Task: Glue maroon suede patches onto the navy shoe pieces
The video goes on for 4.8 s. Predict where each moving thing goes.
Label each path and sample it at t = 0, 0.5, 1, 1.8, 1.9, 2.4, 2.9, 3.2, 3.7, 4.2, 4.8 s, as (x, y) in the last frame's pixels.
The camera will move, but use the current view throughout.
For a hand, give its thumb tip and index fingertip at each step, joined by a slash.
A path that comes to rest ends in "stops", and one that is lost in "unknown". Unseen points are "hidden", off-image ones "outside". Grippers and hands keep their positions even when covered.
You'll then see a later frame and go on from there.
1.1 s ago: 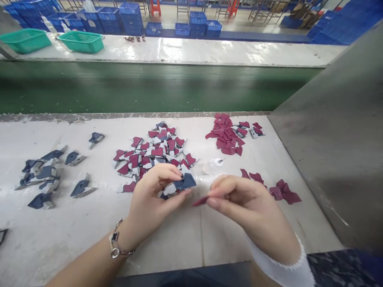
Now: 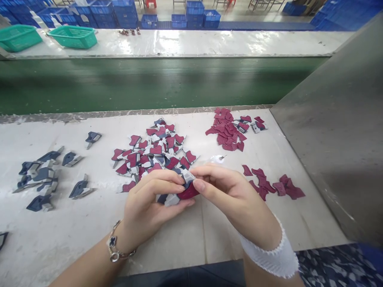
clear plastic glue bottle: (211, 161) (211, 161) (211, 161) (211, 161) (211, 161) (211, 161) (211, 161) (211, 161) (208, 164) (258, 192) hidden
navy and grey shoe piece: (183, 185) (183, 189) (186, 187) (190, 190) (193, 191) (188, 203) (186, 200) (179, 176) hidden hidden hidden
maroon suede patch: (189, 191) (187, 198) (185, 194) (191, 199) (195, 198) (187, 191) (179, 184) (175, 180) hidden hidden hidden
navy and grey shoe piece: (92, 139) (92, 139) (92, 139) (92, 139) (92, 139) (92, 139) (92, 139) (92, 139) (88, 140) (129, 164) (167, 210)
left hand: (189, 198)/(181, 191) (190, 203)/(180, 196) (187, 195)/(185, 176) (193, 202)/(196, 180) (193, 203)/(198, 180) (189, 210)/(196, 193) (191, 206)/(195, 191) (184, 184)/(179, 163) (91, 135)/(85, 132) (115, 156)/(127, 153) (180, 232)/(164, 190)
right hand: (192, 179)/(188, 178) (191, 183)/(186, 188) (194, 196)/(179, 184) (201, 196)/(195, 192) (203, 196)/(197, 192) (202, 205)/(193, 201) (200, 205)/(191, 201) (202, 188)/(199, 181) (204, 165)/(206, 159) (242, 197)/(240, 177) (220, 251)/(229, 226)

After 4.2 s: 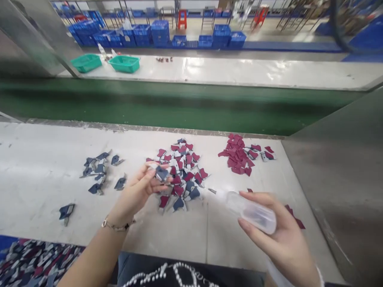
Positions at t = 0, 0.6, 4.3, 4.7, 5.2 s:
clear plastic glue bottle: (248, 211) (234, 237) hidden (222, 186) (222, 187)
navy and grey shoe piece: (162, 174) (188, 211) (181, 208) (186, 213) (193, 208)
left hand: (156, 168)/(160, 165) (195, 227)/(189, 198) (187, 221)/(182, 192) (196, 226)/(184, 204) (202, 218)/(194, 204)
right hand: (238, 212)/(239, 199) (220, 235)/(225, 222) unknown

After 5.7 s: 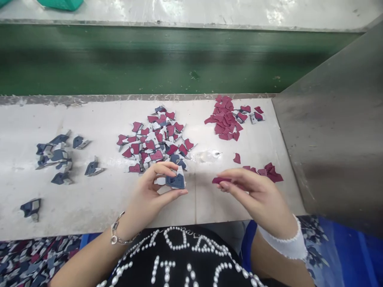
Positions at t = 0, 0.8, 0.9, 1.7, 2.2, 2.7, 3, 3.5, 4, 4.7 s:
navy and grey shoe piece: (175, 180) (169, 180) (170, 180) (181, 181) (179, 179) (181, 176) (181, 181) (178, 188) (179, 197) (182, 206)
maroon suede patch: (237, 159) (240, 160) (240, 162) (215, 196) (184, 182) (182, 184) (181, 191) (179, 195) (182, 203) hidden
left hand: (183, 189)/(172, 178) (176, 185)/(167, 177) (176, 186)/(168, 177) (185, 190)/(179, 181) (183, 190)/(178, 179) (180, 193)/(178, 185) (180, 196)/(178, 189) (184, 199)/(181, 185) (189, 210)/(183, 200) (185, 212)/(185, 202)
right hand: (221, 182)/(218, 180) (237, 157)/(241, 155) (236, 160)/(240, 158) (216, 197)/(214, 192) (189, 181)/(197, 185) (186, 180)/(185, 175) (185, 184)/(182, 179) (187, 192)/(177, 184) (187, 201)/(175, 197) (189, 213)/(177, 202)

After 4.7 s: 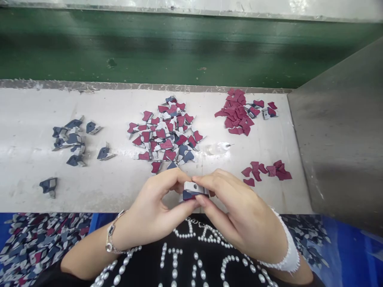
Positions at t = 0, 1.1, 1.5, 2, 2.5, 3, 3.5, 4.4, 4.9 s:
clear plastic glue bottle: (217, 149) (217, 149) (217, 149) (225, 150) (250, 199) (242, 214) (237, 217) (234, 220) (238, 224)
navy and grey shoe piece: (193, 191) (190, 174) hidden hidden hidden hidden hidden hidden hidden
navy and grey shoe piece: (104, 153) (104, 153) (105, 154) (107, 155) (181, 171) (184, 180) (183, 181) (182, 179) (181, 176)
left hand: (195, 196)/(197, 187) (194, 181)/(187, 171) (112, 137)/(109, 134) (118, 153)/(116, 150) (188, 185)/(185, 152) (191, 193)/(187, 162) (190, 193)/(186, 162) (189, 190)/(185, 160) (184, 187)/(181, 157)
right hand: (200, 197)/(190, 185) (216, 189)/(207, 173) (252, 168)/(255, 159) (218, 154)/(217, 146) (232, 200)/(236, 179) (220, 208)/(231, 191) (218, 212)/(227, 195) (213, 204)/(222, 209) unknown

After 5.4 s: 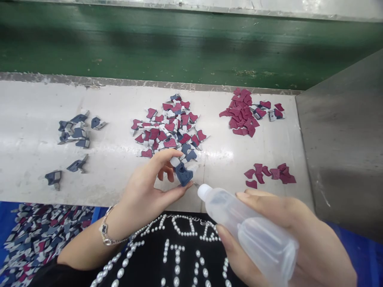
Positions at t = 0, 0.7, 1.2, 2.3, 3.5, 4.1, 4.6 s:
clear plastic glue bottle: (250, 231) (252, 222) (267, 180) (219, 152) stops
navy and grey shoe piece: (183, 173) (184, 175) (178, 177) (185, 173) (200, 164) (201, 172) (206, 185)
maroon suede patch: (258, 167) (258, 167) hidden (255, 163) (196, 175) (200, 182) (203, 199)
left hand: (185, 180)/(182, 155) (184, 182)/(184, 158) (184, 182)/(177, 166) (194, 181)/(187, 169) (195, 178)/(198, 170) (197, 189)/(199, 179) (196, 202)/(200, 192)
right hand: (233, 200)/(247, 222) (234, 203)/(240, 214) (246, 179)/(271, 166) (251, 161)/(252, 162) (202, 169)/(199, 162) (207, 178)/(200, 168) (212, 194)/(202, 185)

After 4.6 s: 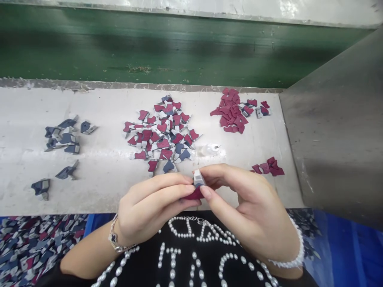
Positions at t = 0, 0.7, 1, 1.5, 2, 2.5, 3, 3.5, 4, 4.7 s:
clear plastic glue bottle: (209, 150) (209, 150) (209, 150) (209, 150) (209, 150) (209, 150) (207, 150) (230, 170) (257, 185) (262, 214)
navy and grey shoe piece: (197, 181) (198, 181) (187, 179) (185, 186) (184, 181) (161, 145) hidden hidden hidden hidden
maroon suede patch: (194, 194) (195, 193) (188, 186) (187, 193) (185, 186) (162, 148) hidden hidden hidden hidden
navy and grey shoe piece: (68, 139) (68, 139) (68, 139) (68, 139) (68, 139) (68, 139) (93, 139) (119, 140) (111, 142) (185, 183)
left hand: (190, 199)/(192, 188) (190, 198)/(194, 187) (188, 188)/(185, 173) (196, 199)/(186, 192) (197, 201)/(191, 187) (171, 151)/(163, 150) (91, 131)/(87, 122) (123, 146)/(120, 127) (123, 147)/(125, 139) (196, 198)/(185, 180)
right hand: (203, 188)/(194, 181) (203, 185)/(196, 180) (199, 186)/(183, 165) (204, 192)/(175, 174) (193, 180)/(186, 179) (226, 162)/(230, 148) (201, 152)/(201, 145) (222, 174)/(220, 161) (246, 196)/(236, 172) (217, 207)/(231, 183)

